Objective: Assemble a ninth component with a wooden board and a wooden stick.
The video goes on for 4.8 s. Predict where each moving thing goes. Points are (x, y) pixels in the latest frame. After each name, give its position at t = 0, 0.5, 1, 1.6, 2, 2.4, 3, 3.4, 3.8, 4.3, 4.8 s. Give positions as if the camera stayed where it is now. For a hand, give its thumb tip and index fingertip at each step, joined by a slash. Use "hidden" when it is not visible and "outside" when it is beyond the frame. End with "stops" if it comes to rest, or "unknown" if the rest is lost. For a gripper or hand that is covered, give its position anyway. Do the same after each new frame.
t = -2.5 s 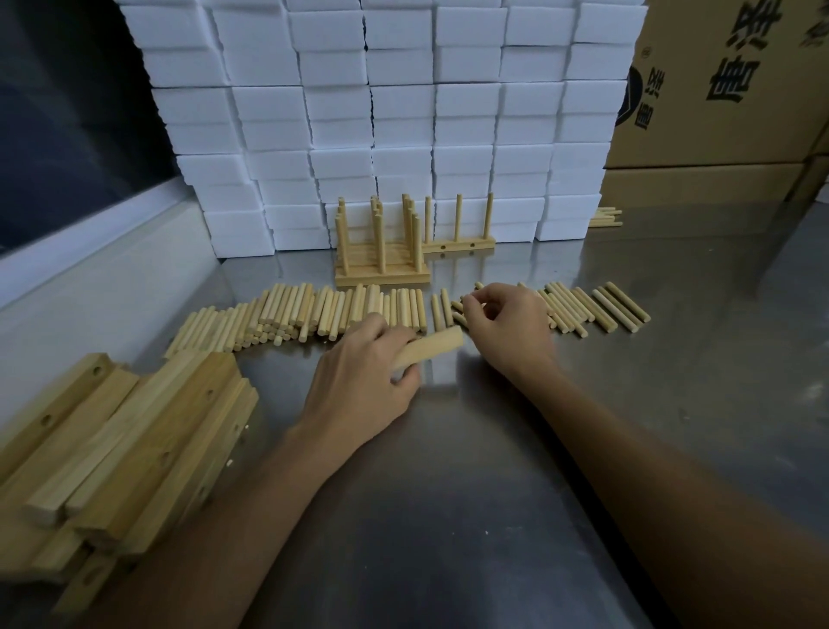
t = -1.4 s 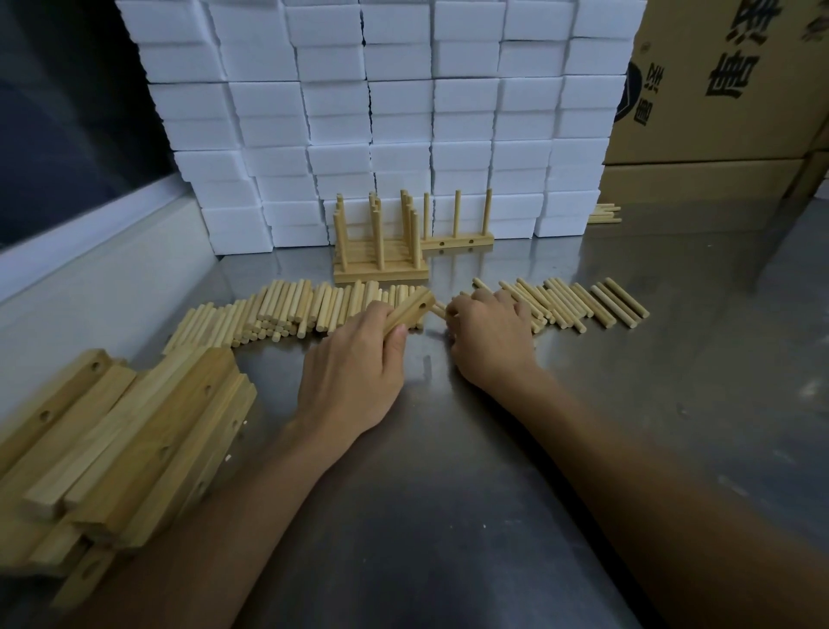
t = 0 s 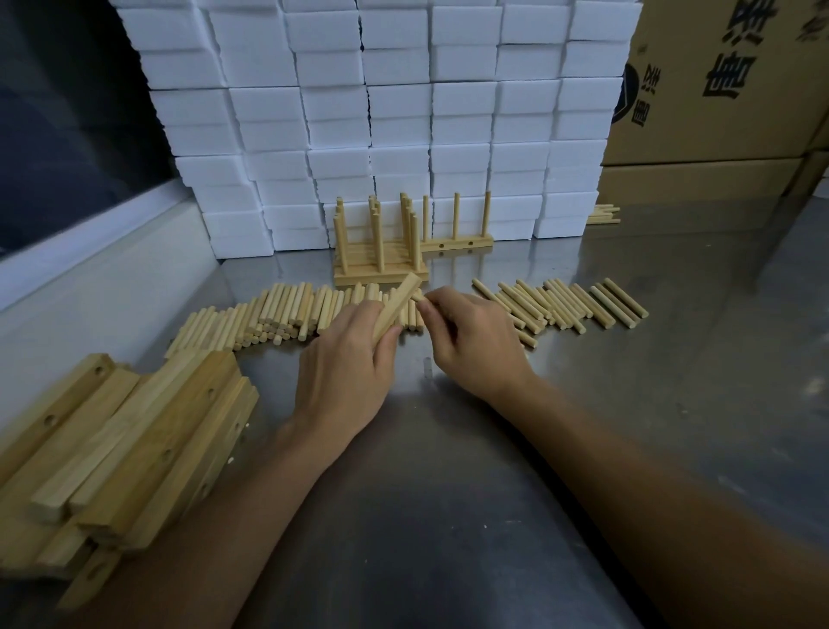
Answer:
wooden board with holes: (386, 320) (387, 324) (388, 327) (389, 328) (366, 315) (372, 316) (369, 315) (342, 310) (327, 302) (320, 298) (325, 305)
wooden stick: (420, 298) (421, 305) (419, 309) (420, 306) (409, 299) (408, 302) (406, 298) (398, 275) (376, 263) (358, 242) (367, 253)
wooden stick: hidden hidden hidden hidden hidden hidden hidden hidden hidden (450, 316) (461, 283)
left hand: (392, 324)/(382, 320) (390, 330)/(379, 332) (390, 337)/(379, 337) (394, 334)/(383, 332) (380, 315)/(361, 332) (385, 320)/(365, 336) (374, 325)/(359, 339) (355, 312)/(344, 323) (340, 311)/(336, 309) (330, 312)/(326, 301) (331, 304)/(328, 305)
right hand: (422, 302)/(426, 313) (425, 306)/(433, 325) (422, 305)/(425, 334) (422, 302)/(425, 333) (413, 301)/(424, 315) (413, 298)/(427, 330) (415, 288)/(416, 327) (443, 281)/(435, 303) (447, 334)/(457, 323) (450, 328)/(458, 326) (467, 322)/(464, 301)

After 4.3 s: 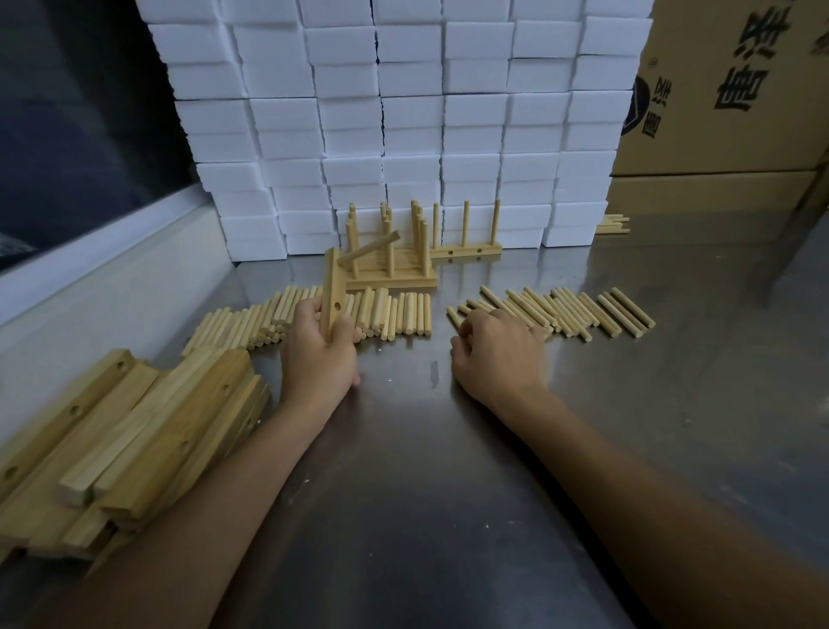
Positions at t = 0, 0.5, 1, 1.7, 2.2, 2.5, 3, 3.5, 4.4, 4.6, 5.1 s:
wooden board with holes: (332, 301) (336, 308) (336, 307) (338, 308) (344, 305) (372, 309) (387, 319) (390, 321) (385, 321) (372, 315) (379, 313)
wooden stick: (369, 248) (377, 259) (376, 259) (381, 260) (378, 252) (412, 260) (442, 280) (454, 298) (449, 300) (433, 289) (442, 297)
wooden stick: (457, 322) (468, 289) (458, 288) (470, 288) (462, 306) (451, 328) (409, 330) (402, 331) (395, 328) (391, 325) (399, 330)
left hand: (340, 315)/(337, 304) (341, 307)/(339, 308) (344, 308)/(345, 314) (340, 318)/(344, 317) (343, 315)/(348, 307) (371, 316)/(377, 312) (393, 328)/(398, 324) (396, 338)/(391, 333) (389, 328)/(386, 308) (378, 323)/(381, 313) (382, 325)/(383, 324)
right hand: (457, 333)/(465, 332) (474, 327)/(472, 307) (459, 287)/(476, 340) (469, 291)/(470, 307) (461, 310)/(459, 293) (422, 316)/(450, 329) (404, 331)/(399, 327) (405, 333)/(415, 351) (399, 329)/(409, 343) (402, 322)/(422, 341) (407, 323)/(420, 351)

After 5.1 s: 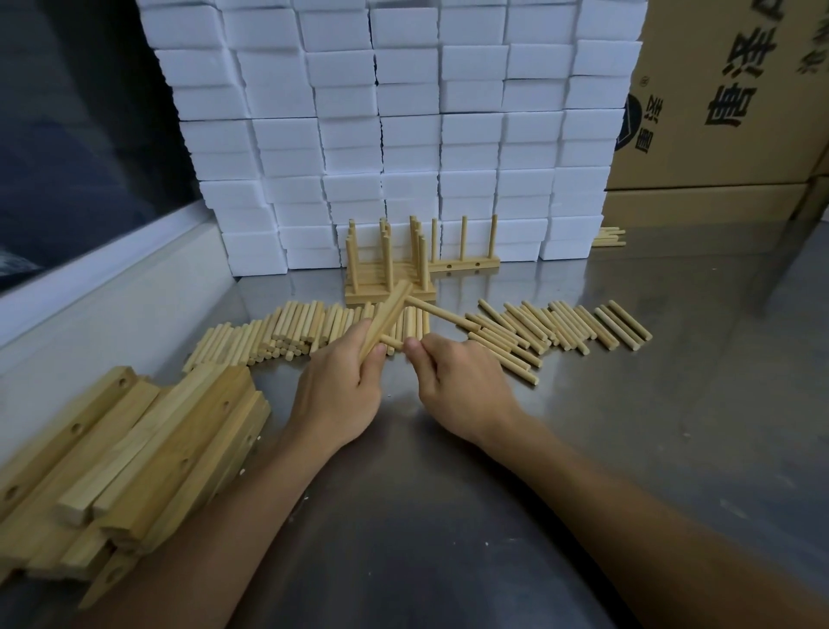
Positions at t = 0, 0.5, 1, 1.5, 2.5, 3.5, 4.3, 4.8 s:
wooden board with holes: (378, 328) (349, 322) (340, 319) (341, 321) (334, 312) (381, 319) (378, 324) (373, 323)
wooden stick: (440, 313) (401, 284) (384, 275) (385, 277) (376, 263) (399, 252) stops
wooden stick: (398, 345) (392, 326) (379, 317) (381, 318) (372, 309) (397, 291) (395, 296) (400, 299)
wooden stick: hidden hidden hidden hidden (457, 338) (455, 304) (416, 353) (405, 355)
left hand: (381, 340)/(383, 340) (356, 328)/(366, 330) (341, 326)/(347, 341) (342, 326)/(348, 341) (337, 322)/(345, 329) (385, 321)/(396, 323) (384, 321)/(392, 326) (362, 321)/(383, 322)
right hand: (406, 338)/(419, 366) (428, 318)/(428, 347) (468, 354)/(481, 344) (469, 350)/(485, 355) (455, 324)/(456, 319) (474, 319)/(459, 315) (395, 351)/(426, 368) (391, 355)/(392, 361)

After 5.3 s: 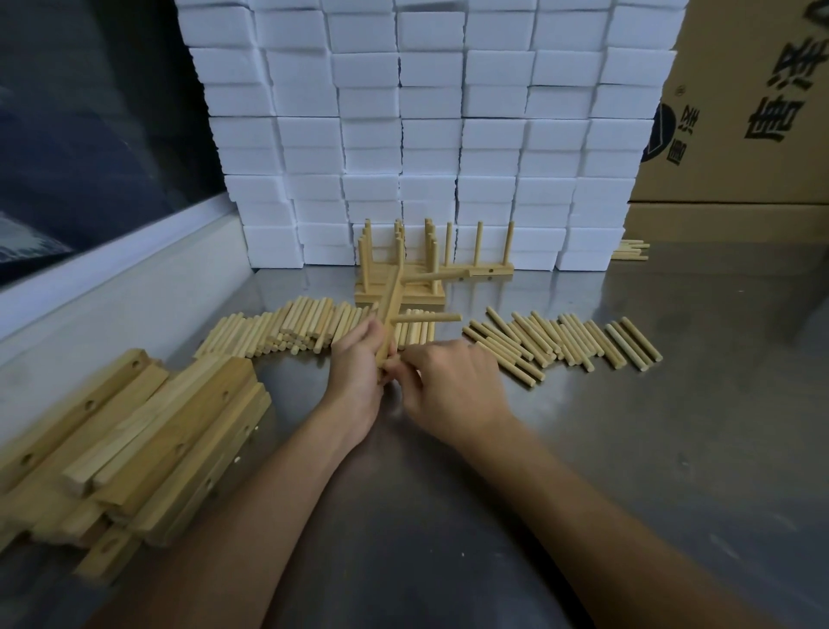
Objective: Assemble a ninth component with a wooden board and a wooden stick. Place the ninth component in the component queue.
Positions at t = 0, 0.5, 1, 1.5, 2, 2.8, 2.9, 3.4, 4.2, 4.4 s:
wooden board with holes: (387, 318) (389, 316) (397, 317) (383, 326) (414, 310) (490, 283) (485, 282) (467, 275) (474, 275) (474, 275)
wooden stick: (434, 276) (434, 278) (447, 282) (379, 260) (400, 254) (466, 248) (462, 246) (441, 244) stops
wooden stick: (426, 318) (430, 320) (439, 326) (411, 288) (441, 275) (496, 252) (492, 251) (470, 247) stops
wooden stick: (395, 364) (409, 366) (407, 362) (444, 320) (486, 296) (530, 255) (526, 255) (501, 247) stops
left hand: (377, 322)/(387, 309) (380, 322)/(380, 317) (388, 320)/(400, 312) (384, 325)/(397, 329) (391, 326)/(388, 319) (389, 340)/(390, 344) (388, 340)/(389, 344) (388, 341)/(387, 343) (393, 343)/(396, 351) (382, 331)/(372, 334)
right hand: (388, 354)/(399, 370) (392, 360)/(395, 375) (399, 352)/(410, 388) (426, 333)/(416, 345) (453, 328)/(457, 335) (523, 285)/(527, 291) (520, 292)/(523, 292) (501, 285)/(501, 282) (476, 326)/(473, 322) (475, 326)/(471, 323)

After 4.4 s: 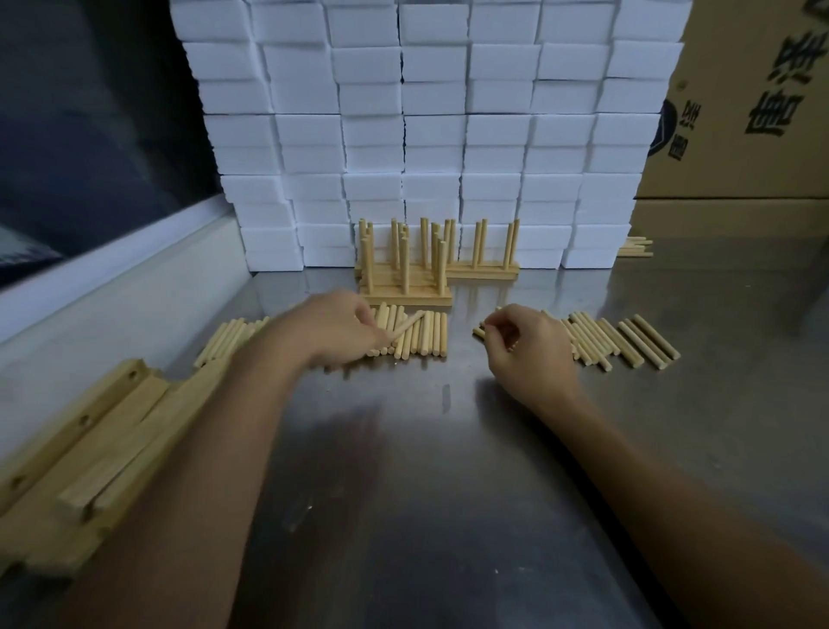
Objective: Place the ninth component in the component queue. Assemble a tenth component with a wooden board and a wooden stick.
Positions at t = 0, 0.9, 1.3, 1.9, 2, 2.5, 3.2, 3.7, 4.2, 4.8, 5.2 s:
wooden board with holes: (187, 446) (204, 439) (270, 401) (325, 409) (340, 409) (393, 371) (413, 343) (395, 339) (400, 341) (409, 342) (420, 345)
wooden stick: hidden hidden hidden hidden hidden hidden hidden hidden (452, 343) (470, 311) (480, 318)
left hand: (394, 334)/(384, 337) (261, 413)/(265, 342) (297, 370)/(274, 343) (350, 373)/(336, 333) (358, 375)/(342, 347) (387, 379)/(370, 394) (410, 285)/(415, 327) (391, 305)/(407, 322) (402, 324)/(410, 324) (413, 324)/(422, 312) (427, 323)/(432, 308)
right hand: (488, 326)/(484, 323) (490, 327)/(486, 323) (492, 327)/(487, 325) (491, 328)/(486, 327) (490, 328)/(485, 327) (488, 332)/(481, 330) (450, 338)/(452, 328) (426, 348)/(441, 345) (451, 345)/(466, 342) (467, 304)/(476, 337) (460, 304)/(478, 343)

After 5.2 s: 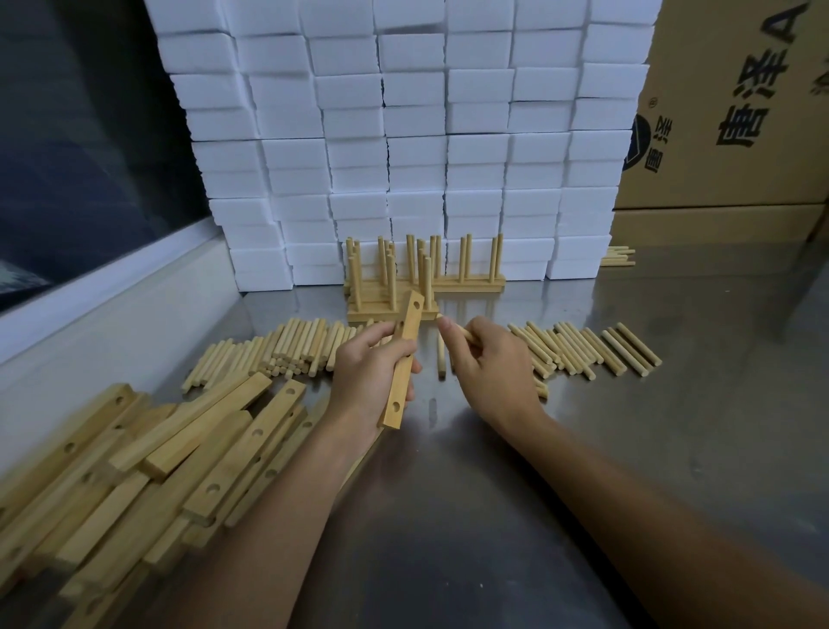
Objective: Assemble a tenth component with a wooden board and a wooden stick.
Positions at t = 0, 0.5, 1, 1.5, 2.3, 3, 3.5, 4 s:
wooden board with holes: (404, 361) (412, 359) (409, 356) (397, 365) (400, 366) (396, 375) (369, 372) (369, 373)
wooden stick: (462, 332) (451, 320) (456, 326) (444, 343) (442, 341) (449, 326) (371, 295) (371, 295)
left hand: (411, 339)/(417, 324) (427, 344)/(434, 315) (422, 362)/(433, 308) (403, 368)/(429, 328) (412, 371)/(413, 328) (409, 354)/(419, 357) (369, 345)/(384, 351) (369, 344)/(384, 352)
right hand: (443, 319)/(462, 357) (452, 321)/(455, 345) (458, 325)/(461, 337) (438, 337)/(441, 345) (443, 336)/(450, 360) (446, 330)/(467, 310) (454, 344)/(458, 331) (436, 359)/(445, 362)

